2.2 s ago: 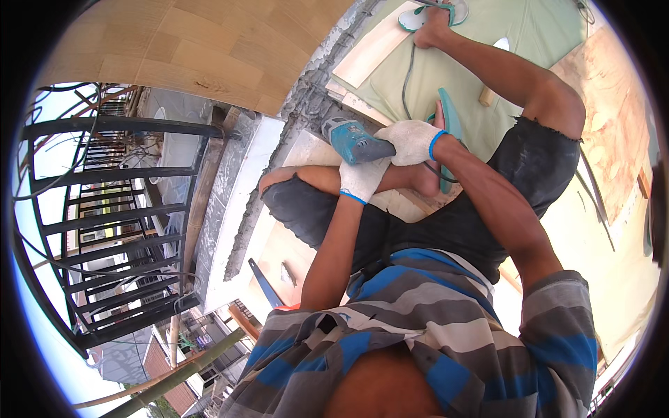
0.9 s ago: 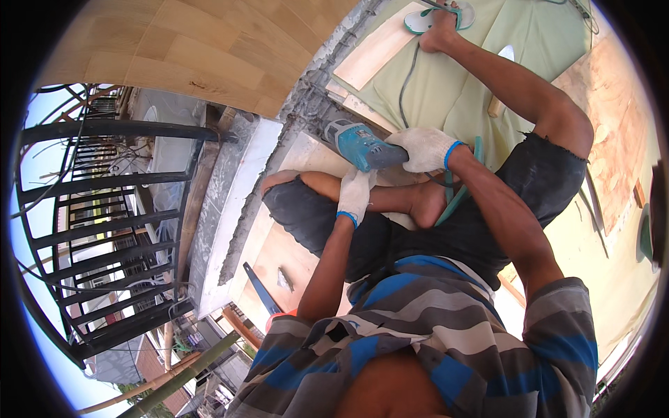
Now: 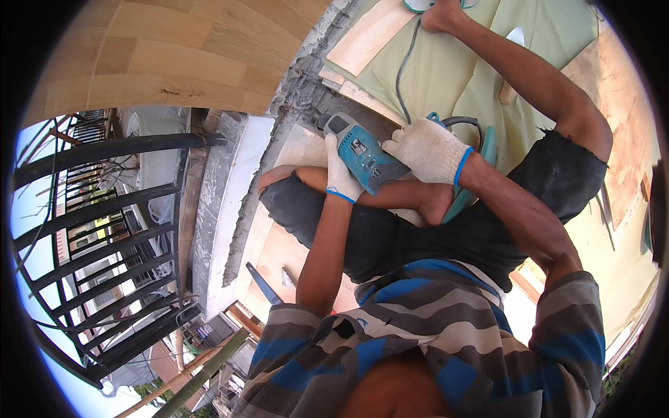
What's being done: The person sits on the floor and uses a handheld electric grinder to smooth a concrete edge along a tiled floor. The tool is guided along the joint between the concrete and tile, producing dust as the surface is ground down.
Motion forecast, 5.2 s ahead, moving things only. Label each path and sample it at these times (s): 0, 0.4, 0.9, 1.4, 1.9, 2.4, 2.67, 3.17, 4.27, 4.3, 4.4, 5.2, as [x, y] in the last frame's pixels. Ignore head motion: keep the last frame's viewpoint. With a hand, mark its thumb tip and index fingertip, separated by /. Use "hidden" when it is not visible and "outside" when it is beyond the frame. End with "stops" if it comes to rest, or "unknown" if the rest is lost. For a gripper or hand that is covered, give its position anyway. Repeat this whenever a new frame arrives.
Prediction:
teal corded Makita rotary hammer: [362, 155] [361, 152] [359, 153] [358, 153] [358, 152] [355, 152] [352, 152] stops
left hand: [323, 138]/[357, 131] [325, 142]/[359, 131] [323, 147]/[358, 131] [320, 146]/[359, 131] [319, 146]/[351, 130] [319, 150]/[353, 128] [318, 150]/[349, 128] [317, 152]/[346, 131] [316, 147]/[347, 129] [317, 146]/[348, 129] [316, 150]/[346, 129] [315, 150]/[344, 136]
right hand: [411, 159]/[400, 150] [400, 159]/[398, 154] [398, 147]/[393, 144] [398, 146]/[394, 141] [398, 143]/[394, 140] [396, 143]/[394, 140] [389, 142]/[387, 140] [387, 144]/[387, 142] [386, 151]/[387, 149] stops

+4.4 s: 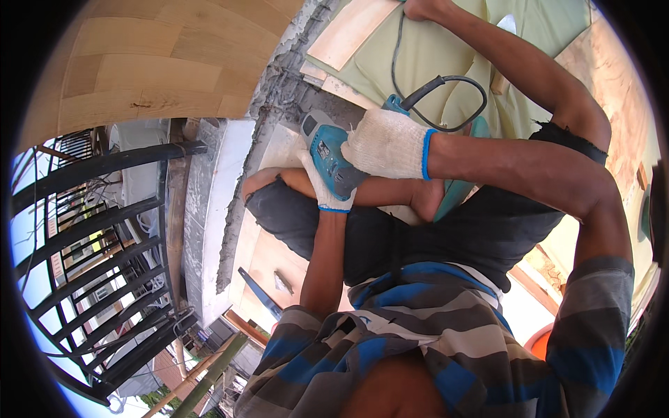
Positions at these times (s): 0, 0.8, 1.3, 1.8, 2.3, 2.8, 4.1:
teal corded Makita rotary hammer: [333, 157] [336, 152] [347, 147] [349, 146] [351, 144] [337, 151] [353, 134]
left hand: [300, 147]/[331, 124] [299, 147]/[329, 131] [309, 140]/[340, 118] [312, 138]/[342, 120] [308, 138]/[342, 117] [301, 141]/[331, 119] [300, 132]/[336, 113]
right hand: [372, 149]/[371, 145] [376, 147]/[375, 146] [389, 142]/[352, 122] [381, 136]/[324, 121] [397, 142]/[359, 124] [388, 148]/[374, 138] [410, 126]/[387, 115]

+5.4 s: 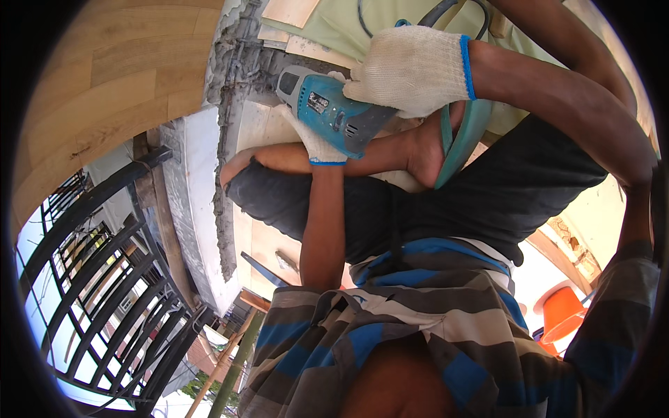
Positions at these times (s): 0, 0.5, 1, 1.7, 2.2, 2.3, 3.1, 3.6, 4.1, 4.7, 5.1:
teal corded Makita rotary hammer: [331, 111] [330, 110] [334, 112] [334, 103] [323, 100] [320, 100] [303, 110] [297, 114] [328, 106] [332, 111] [334, 110]
left hand: [276, 110]/[319, 75] [273, 111]/[305, 74] [278, 108]/[313, 76] [270, 105]/[310, 69] [356, 82]/[340, 73] [358, 81]/[337, 78] [334, 95]/[318, 78] [329, 91]/[308, 71] [274, 108]/[311, 74] [274, 109]/[312, 74] [282, 107]/[317, 78]
right hand: [391, 92]/[370, 85] [378, 84]/[371, 82] [390, 100]/[376, 92] [388, 94]/[384, 79] [371, 86]/[371, 70] [372, 87]/[370, 71] [355, 88]/[354, 81] [339, 93]/[338, 86] [387, 97]/[374, 90] [396, 109]/[341, 87] [398, 112]/[347, 93]

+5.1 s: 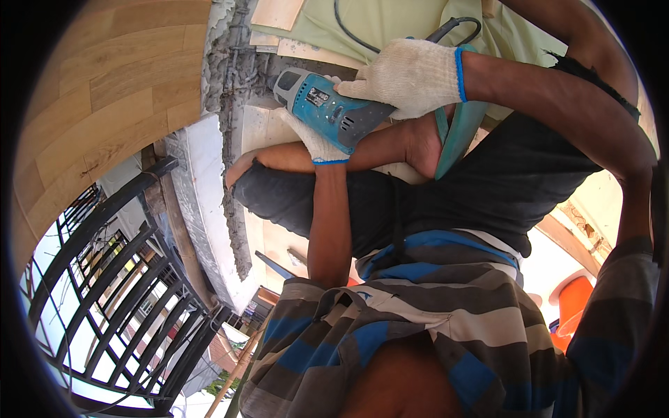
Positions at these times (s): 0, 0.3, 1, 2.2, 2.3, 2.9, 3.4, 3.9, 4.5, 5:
teal corded Makita rotary hammer: [329, 108] [328, 108] [328, 102] [334, 85] [332, 76] [326, 67] [303, 76] [321, 102] [294, 97] [331, 103]
left hand: [280, 108]/[312, 77] [274, 112]/[312, 77] [274, 111]/[316, 72] [266, 88]/[313, 50] [265, 83]/[311, 46] [260, 83]/[299, 41] [248, 86]/[280, 48] [261, 99]/[307, 67] [250, 97]/[293, 68] [264, 99]/[312, 67]
right hand: [392, 104]/[338, 90] [385, 98]/[341, 89] [389, 88]/[341, 84] [403, 73]/[338, 66] [401, 68]/[333, 59] [389, 51]/[336, 43] [346, 57]/[311, 46] [382, 102]/[347, 83] [342, 86]/[336, 79] [393, 96]/[365, 85]

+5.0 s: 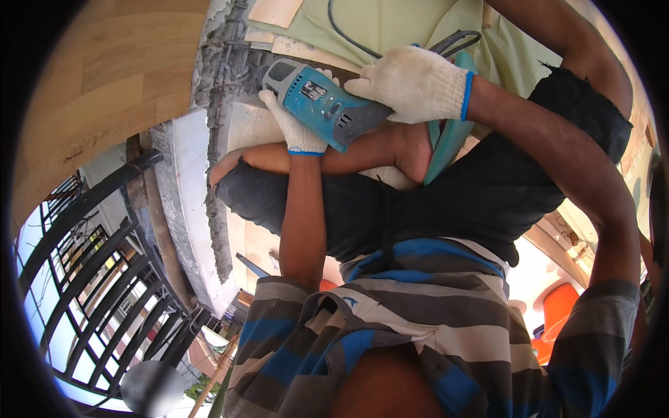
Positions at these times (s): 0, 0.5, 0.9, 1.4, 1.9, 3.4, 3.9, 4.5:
teal corded Makita rotary hammer: [322, 103] [327, 99] [334, 93] [328, 92] [322, 88] [316, 85] [313, 105] [308, 118]
left hand: [254, 96]/[305, 67] [260, 95]/[313, 68] [268, 88]/[315, 58] [264, 92]/[305, 59] [264, 86]/[306, 56] [287, 87]/[307, 64] [283, 100]/[297, 72] [296, 103]/[299, 78]
right hand: [386, 100]/[358, 86] [390, 111]/[334, 74] [390, 105]/[322, 67] [387, 108]/[330, 73] [369, 101]/[326, 67] [335, 104]/[327, 73] [357, 135]/[329, 96] [376, 119]/[356, 100]

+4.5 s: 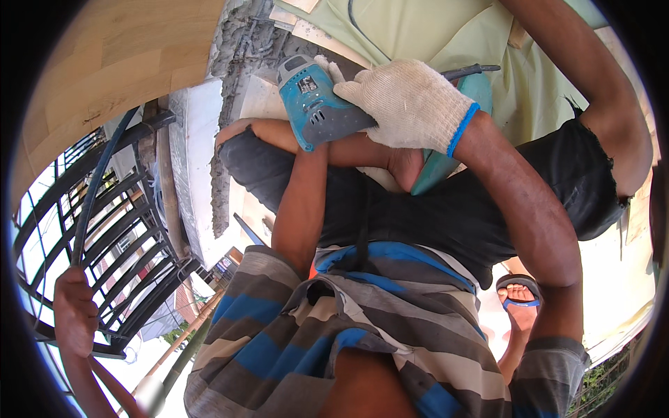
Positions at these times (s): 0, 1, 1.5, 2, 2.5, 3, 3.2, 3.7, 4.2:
teal corded Makita rotary hammer: [316, 103] [339, 107] [352, 65] [333, 17] outside [314, 2] outside [319, 38] [282, 101]
left hand: [313, 84]/[318, 61] [306, 76]/[323, 57] [294, 62]/[328, 33] [263, 63]/[324, 24] [270, 53]/[327, 14] [246, 50]/[307, 12] [241, 29]/[312, 6] [250, 63]/[300, 24] [263, 82]/[275, 59]
right hand: [374, 119]/[358, 97] [411, 102]/[386, 83] [433, 92]/[398, 52] [393, 48]/[390, 34] outside/[381, 5] [337, 22]/[367, 41] outside/[339, 15] [359, 85]/[364, 61] [331, 132]/[326, 92]

